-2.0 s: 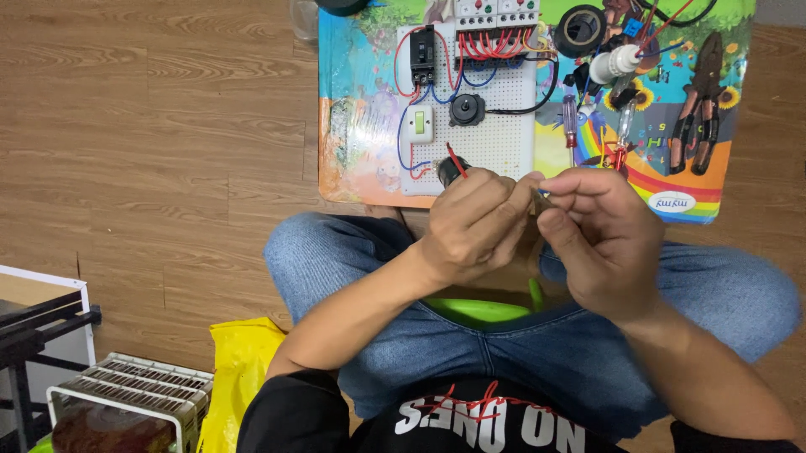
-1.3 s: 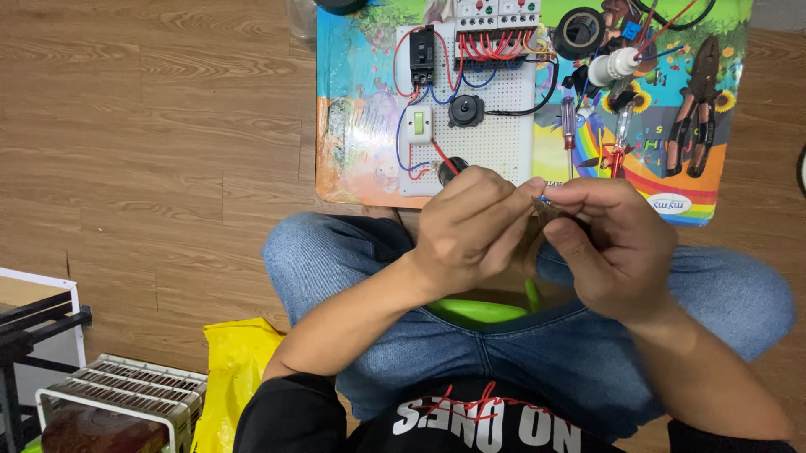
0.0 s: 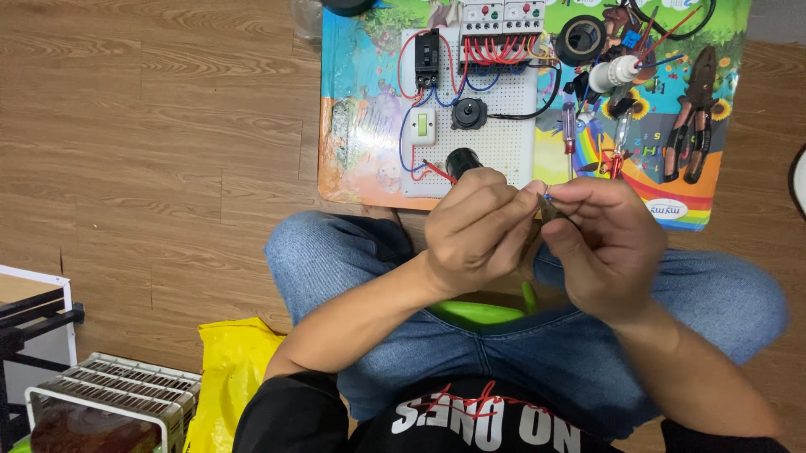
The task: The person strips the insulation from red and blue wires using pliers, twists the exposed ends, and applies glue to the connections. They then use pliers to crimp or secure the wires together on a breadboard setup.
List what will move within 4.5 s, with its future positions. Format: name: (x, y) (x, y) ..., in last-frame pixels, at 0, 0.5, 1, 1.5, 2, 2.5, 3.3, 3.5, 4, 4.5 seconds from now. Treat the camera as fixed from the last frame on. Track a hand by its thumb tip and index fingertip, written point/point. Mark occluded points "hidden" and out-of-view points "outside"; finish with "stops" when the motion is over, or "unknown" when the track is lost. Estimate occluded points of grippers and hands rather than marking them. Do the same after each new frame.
black lamp socket with red and blue wires: (462, 164) (456, 171) (490, 163) (499, 159) hidden hidden (494, 156) stops
white lamp socket with red and blue wires: (613, 73) (613, 73) (613, 73) (613, 73) (617, 77) (613, 111) (509, 252) (491, 259) (487, 216) (484, 217)
small blade with black grip: (550, 211) (549, 202) hidden hidden hidden hidden (621, 200) (603, 214) (579, 211) (569, 210)
left hand: (538, 207)/(534, 195) (534, 197)/(537, 178) (495, 150)/(502, 150) (501, 150)/(507, 145) (511, 151)/(519, 128) (520, 156)/(531, 125) (542, 220)/(548, 208) (543, 204)/(551, 189) (538, 203)/(548, 197) (534, 202)/(545, 198)
right hand: (550, 222)/(563, 192) (561, 208)/(558, 184) (621, 128)/(632, 129) (695, 58)/(731, 47) (661, 50)/(658, 53) (678, 78)/(681, 76) (568, 183)/(572, 165) (615, 233)/(582, 155) (565, 219)/(569, 172) (562, 220)/(561, 181)

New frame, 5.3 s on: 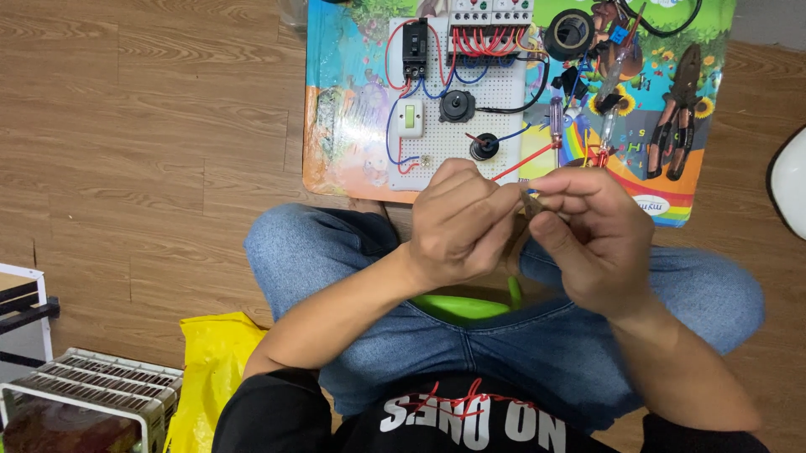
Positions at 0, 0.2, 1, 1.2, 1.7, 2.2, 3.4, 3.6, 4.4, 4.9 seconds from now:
white lamp socket with red and blue wires: hidden hidden (428, 178) (426, 177) (424, 185) (422, 192) hidden hidden (476, 193) (446, 232)
small blade with black grip: (534, 208) (540, 209) (538, 214) (537, 215) (549, 216) (525, 218) (528, 213) (534, 221) (601, 150) (615, 136)
left hand: (509, 201)/(521, 195) (513, 210)/(523, 188) (515, 209)/(527, 189) (518, 211)/(527, 187) (521, 204)/(538, 193) (520, 208)/(526, 190) (514, 201)/(523, 185) (518, 203)/(530, 188) (476, 137)/(485, 130) (477, 148)/(493, 141)
right hand: (537, 220)/(541, 188) (540, 216)/(538, 187) (544, 224)/(539, 196) (540, 223)/(539, 196) (547, 224)/(544, 193) (538, 221)/(536, 197) (542, 208)/(539, 178) (543, 220)/(546, 189) (636, 120)/(655, 87) (634, 108)/(644, 102)

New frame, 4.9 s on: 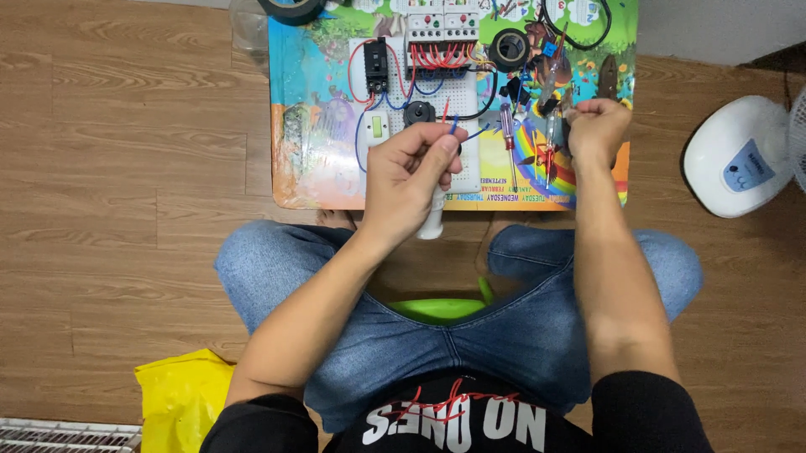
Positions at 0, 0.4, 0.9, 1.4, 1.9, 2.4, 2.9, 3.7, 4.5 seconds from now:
white lamp socket with red and blue wires: (432, 220) (431, 221) (425, 234) hidden hidden hidden hidden hidden (455, 232)
rusty pliers with orange and black handles: (604, 96) (600, 102) (619, 113) (523, 121) (479, 145) (463, 143) (472, 141) (491, 171) (598, 76)
left hand: (453, 141)/(466, 134) (462, 143)/(473, 140) (467, 150)/(480, 154) (480, 166)/(488, 155) (473, 156)/(473, 163) (477, 160)/(465, 174) (474, 162)/(486, 164) (495, 170)/(475, 196) (490, 173)/(502, 179)
right hand: (570, 111)/(577, 105) (597, 109)/(600, 129) (653, 89)/(626, 111) (549, 167)/(548, 176) (508, 222)/(489, 197) (512, 190)/(501, 198) (515, 177)/(500, 195) (496, 224)/(490, 226) (542, 167)/(536, 145)

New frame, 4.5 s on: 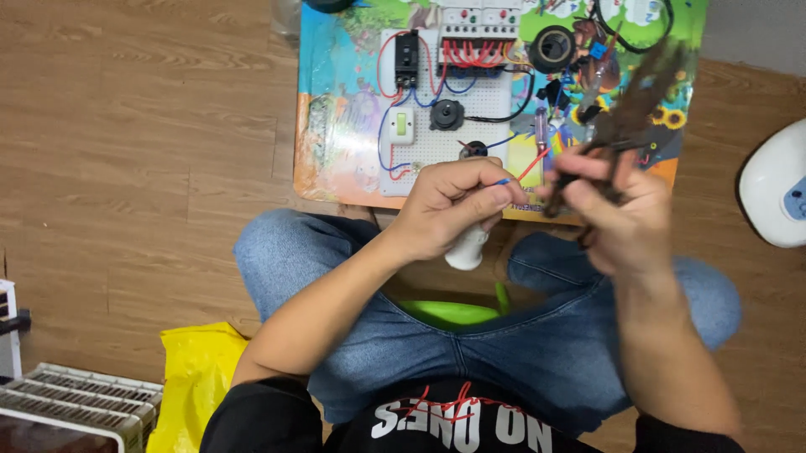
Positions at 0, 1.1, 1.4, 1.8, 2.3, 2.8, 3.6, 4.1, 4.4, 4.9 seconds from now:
black lamp socket with red and blue wires: (474, 151) (474, 151) (474, 151) (474, 151) (474, 155) (471, 152) (476, 165) (465, 186) stops
white lamp socket with red and blue wires: (466, 248) (540, 232) (576, 163) (648, 96) (656, 114) stops
rusty pliers with orange and black handles: (620, 130) (676, 116) (725, 104) (783, 82) (796, 91) (786, 98) (745, 116) (538, 186) (531, 191) (526, 192)
left hand: (506, 193)/(520, 200) (541, 222)/(550, 214) (522, 168)/(520, 174) (470, 146)/(463, 159) (451, 147)/(466, 154) (480, 166)/(464, 136) (518, 158)/(532, 148) (494, 178)/(503, 171) (493, 178)/(503, 177) (492, 176)/(497, 184)
right hand: (569, 187)/(564, 162) (608, 169)/(617, 175) (655, 139)/(660, 151) (745, 75)/(749, 90) (746, 87)/(751, 96) (747, 102)/(768, 108) (679, 154)/(672, 154) (526, 232)/(552, 242) (516, 227)/(495, 216) (516, 221)/(501, 226)

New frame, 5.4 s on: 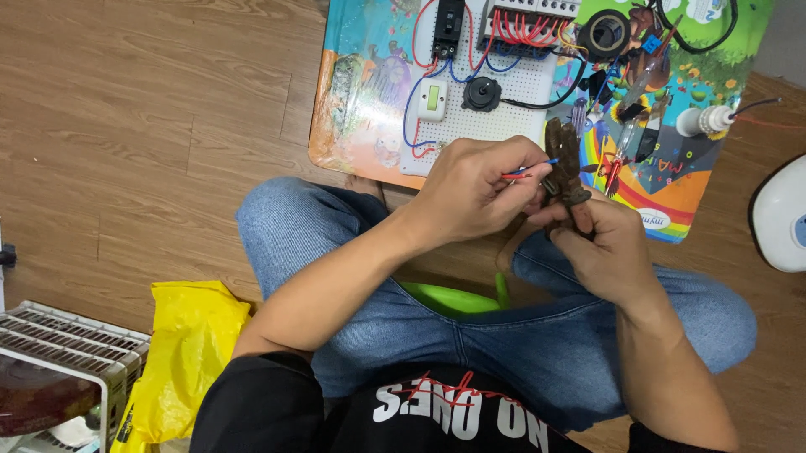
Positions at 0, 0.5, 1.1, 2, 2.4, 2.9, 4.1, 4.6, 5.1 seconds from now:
black lamp socket with red and blue wires: (506, 179) (508, 180) (514, 180) (510, 188) (513, 223) (518, 248) (517, 237) (513, 243) (508, 249)
rusty pliers with orange and black handles: (569, 189) (569, 190) (563, 182) (573, 199) (573, 216) (570, 236) (567, 226) (564, 225) (559, 235)
left hand: (541, 166)/(542, 178) (539, 166)/(534, 178) (547, 169)/(560, 184) (552, 183)/(562, 197) (545, 219)/(532, 233) (562, 231)/(539, 265) (559, 224)/(520, 242) (546, 229)/(540, 238) (562, 232)/(550, 262)
right hand: (550, 229)/(533, 222) (557, 220)/(538, 221) (550, 230)/(531, 220) (554, 223)/(531, 222) (610, 225)/(598, 224) (579, 214)/(550, 238) (588, 243)/(553, 197) (597, 233)/(578, 223) (540, 271)/(528, 280)

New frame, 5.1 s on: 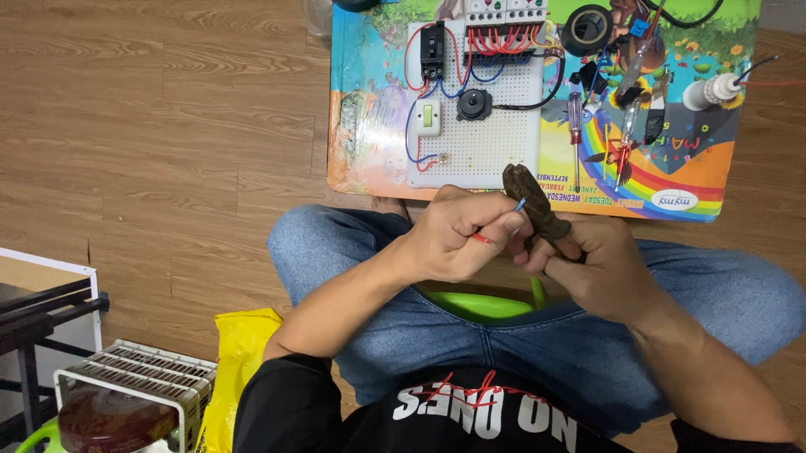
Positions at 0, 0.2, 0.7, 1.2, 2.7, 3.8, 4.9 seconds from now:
black lamp socket with red and blue wires: (477, 237) (462, 233) (471, 224) (453, 225) (449, 227) (476, 196) (483, 226)
rusty pliers with orange and black handles: (547, 221) (625, 158) (687, 103) (676, 115) (655, 105) stops
left hand: (522, 214)/(519, 243) (500, 213)/(517, 225) (503, 182)/(524, 188) (478, 169)/(500, 180) (494, 171)/(517, 182) (507, 168)/(512, 193) (529, 198)/(539, 188)
right hand: (531, 258)/(518, 267) (589, 225)/(580, 221) (672, 138)/(680, 154) (659, 147)/(676, 135) (637, 110)/(641, 100) (547, 175)/(557, 141) (576, 156)/(575, 145)

